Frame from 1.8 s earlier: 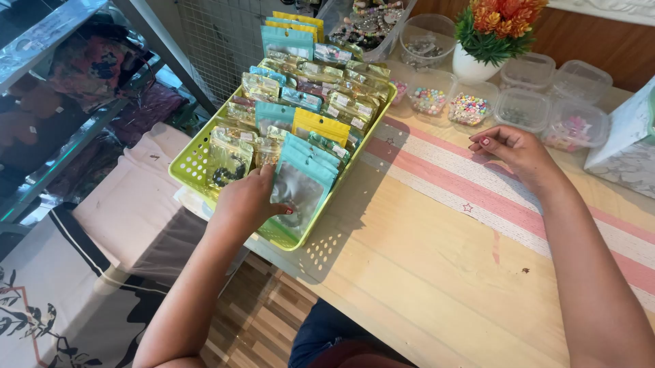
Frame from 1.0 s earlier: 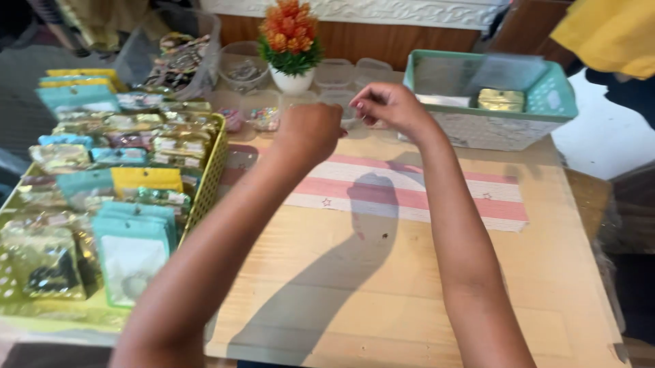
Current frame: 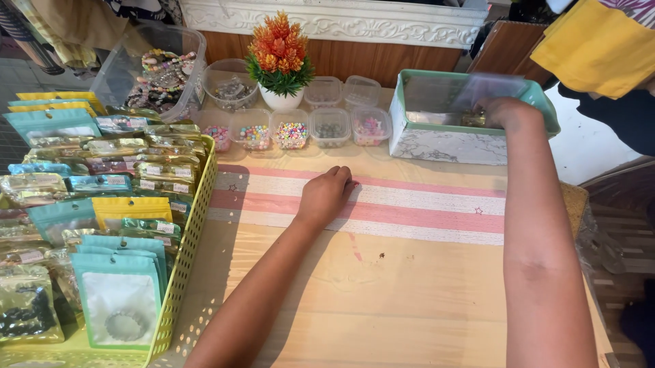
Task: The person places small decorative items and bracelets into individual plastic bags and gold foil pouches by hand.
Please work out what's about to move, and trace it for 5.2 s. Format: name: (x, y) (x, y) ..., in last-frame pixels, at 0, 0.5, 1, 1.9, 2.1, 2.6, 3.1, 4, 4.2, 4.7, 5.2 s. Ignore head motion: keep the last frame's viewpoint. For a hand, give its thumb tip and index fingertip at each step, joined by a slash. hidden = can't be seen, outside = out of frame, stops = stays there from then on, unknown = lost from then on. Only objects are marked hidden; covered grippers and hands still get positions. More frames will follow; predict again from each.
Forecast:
gold foil pouch: (474, 119) (459, 113) (471, 110) (503, 100) (480, 93) (329, 213) (333, 201) (330, 205) (337, 203) (332, 196) (321, 196)
left hand: (355, 183)/(344, 181) (355, 185)/(346, 182) (356, 185)/(347, 183) (354, 183)/(346, 181) (355, 181)/(347, 179) (307, 163)/(363, 173) (314, 175)/(359, 176) (320, 169)/(363, 172) (340, 174)/(361, 164) (334, 184)/(372, 174) (321, 161)/(357, 165)
right hand: (487, 129)/(475, 110) (473, 121)/(448, 107) (473, 123)/(469, 117) (525, 85)/(509, 63) (497, 70)/(516, 41) (330, 200)/(322, 173) (350, 184)/(340, 170) (343, 183)/(342, 181) (344, 175)/(343, 174) (352, 171)/(352, 174) (345, 188)/(339, 172)

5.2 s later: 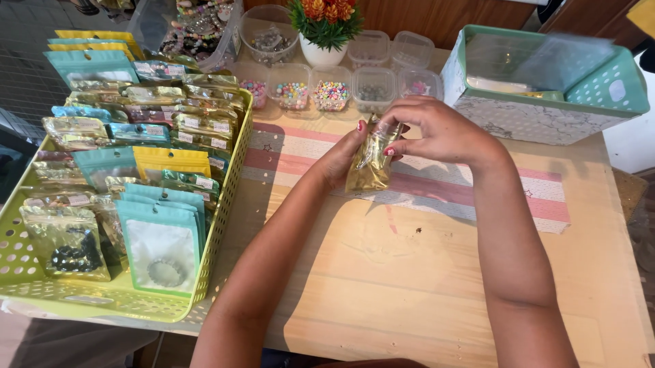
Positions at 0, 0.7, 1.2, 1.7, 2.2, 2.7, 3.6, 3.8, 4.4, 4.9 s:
gold foil pouch: (372, 160) (365, 175) (386, 135) (376, 116) (368, 138) (374, 151) (376, 156) stops
left hand: (362, 121)/(398, 130) (354, 132)/(390, 158) (405, 162)/(388, 105) (396, 138)/(349, 80) (336, 48)/(316, 30) (206, 12)/(200, 7) (210, 43)/(207, 32) (210, 32)/(207, 28) (213, 33)/(211, 30) outside
right hand: (388, 154)/(383, 135) (389, 146)/(392, 145) (397, 127)/(404, 120) (381, 137)/(374, 80) (389, 130)/(356, 102) (397, 139)/(359, 114) (401, 143)/(361, 117) (398, 144)/(360, 117) (400, 145)/(359, 120) (405, 146)/(362, 118)

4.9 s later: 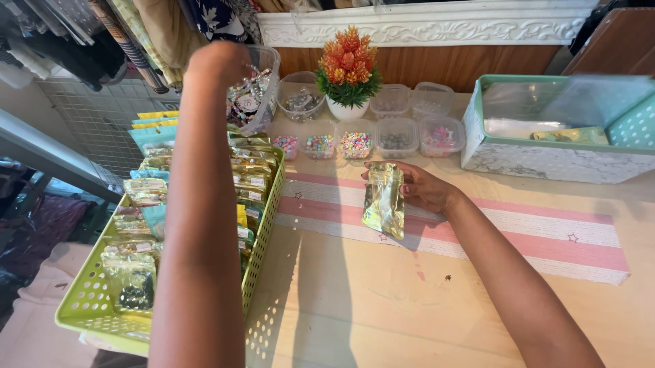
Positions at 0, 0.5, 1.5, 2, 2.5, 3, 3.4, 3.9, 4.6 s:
gold foil pouch: (384, 200) (386, 196) (383, 205) (394, 173) (386, 140) (392, 144) (395, 146) (385, 154) (385, 164)
silver beaded bracelet: (246, 86) (385, 105) (383, 188) (394, 169) (384, 142) (390, 146) (392, 149) (383, 160) (383, 171)
left hand: (250, 75)/(244, 74) (384, 95)/(384, 89) (393, 173)/(399, 167) (391, 180)/(385, 135) (382, 165)/(379, 146) (387, 168)/(375, 146) (381, 161)/(382, 147) (379, 161)/(379, 151) (376, 156)/(387, 155)
right hand: (403, 190)/(369, 166) (414, 207)/(374, 165) (410, 210)/(370, 170) (420, 181)/(389, 135) (390, 157)/(389, 138) (391, 160)/(391, 142) (393, 159)/(392, 145) (391, 153)/(391, 146) (395, 158)/(396, 143)

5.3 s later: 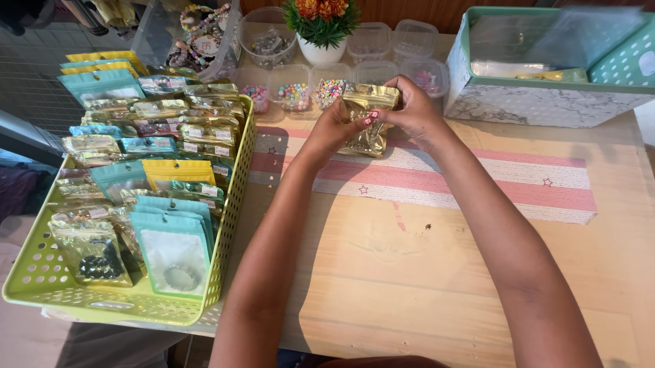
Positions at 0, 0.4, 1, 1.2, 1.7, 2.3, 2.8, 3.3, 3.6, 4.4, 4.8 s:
gold foil pouch: (366, 121) (361, 124) (363, 128) (363, 129) (360, 125) (360, 119) (355, 128) (311, 101) (126, 234) (81, 274) (78, 270)
silver beaded bracelet: (364, 130) (359, 131) (362, 135) (362, 136) (359, 133) (359, 129) (355, 136) (304, 109) (127, 245) hidden hidden
left hand: (369, 118)/(366, 103) (350, 96)/(357, 91) (361, 106)/(361, 97) (360, 104)/(360, 96) (358, 103)/(354, 101) (349, 96)/(351, 92) (350, 111)/(339, 106) (315, 73)/(315, 60) (127, 201)/(123, 200) (57, 261)/(63, 250) (77, 263)/(72, 224)
right hand: (372, 112)/(380, 93) (369, 110)/(372, 99) (369, 106)/(374, 105) (369, 107)/(372, 105) (376, 101)/(375, 106) (368, 114)/(367, 107) (365, 123)/(361, 117) (367, 121)/(355, 102) (367, 126)/(356, 116) (368, 130)/(359, 121) (368, 132)/(360, 123)

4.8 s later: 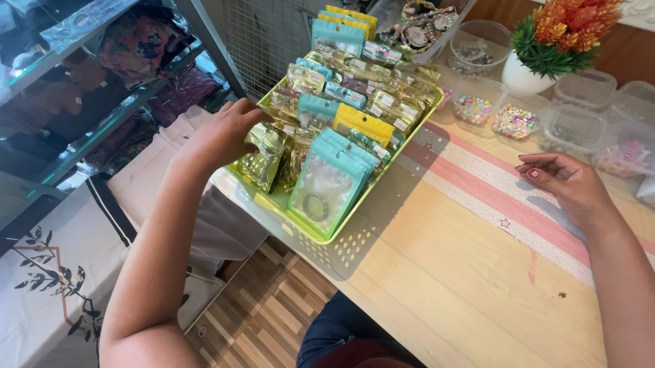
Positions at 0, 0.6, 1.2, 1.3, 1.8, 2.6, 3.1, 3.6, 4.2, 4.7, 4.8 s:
left hand: (258, 152)/(272, 123) (261, 169)/(286, 124) (271, 170)/(287, 122) (281, 154)/(292, 110) (572, 146)/(586, 119) (564, 184)/(551, 171) (561, 191)/(555, 176) (557, 193)/(555, 178) (553, 195)/(552, 180) (560, 193)/(560, 184) (565, 181)/(578, 191)
right hand: (531, 172)/(526, 160) (531, 173)/(525, 161) (525, 172)/(520, 161) (523, 177)/(518, 164) (543, 168)/(538, 158) outside outside outside outside outside outside

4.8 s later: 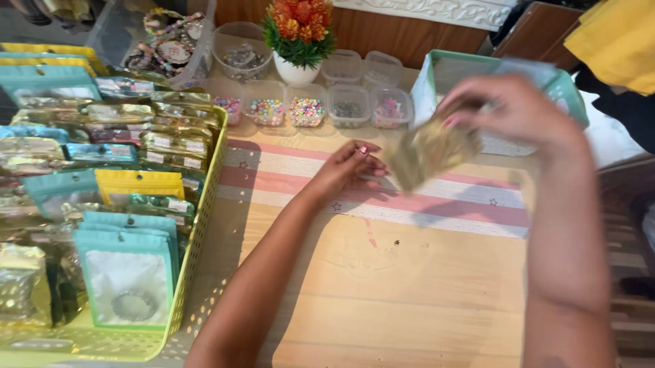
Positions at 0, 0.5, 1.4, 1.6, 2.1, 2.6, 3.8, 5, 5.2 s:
gold foil pouch: (430, 151) (359, 204) (366, 192) (367, 193) (364, 192) (367, 187) (367, 139) (361, 149) (355, 146)
left hand: (364, 149)/(376, 151) (336, 141)/(394, 158) (348, 162)/(384, 146) (355, 165)/(385, 148) (356, 158)/(388, 155) (359, 146)/(379, 144) (383, 172)/(351, 108) (337, 127)/(311, 91) (309, 73)/(290, 49)
right hand: (454, 124)/(444, 111) (355, 177)/(351, 151) (382, 165)/(371, 154) (380, 174)/(374, 162) (366, 157)/(368, 160) (367, 154)/(369, 149) (382, 133)/(388, 129) (368, 152)/(352, 113) (364, 158)/(346, 115)

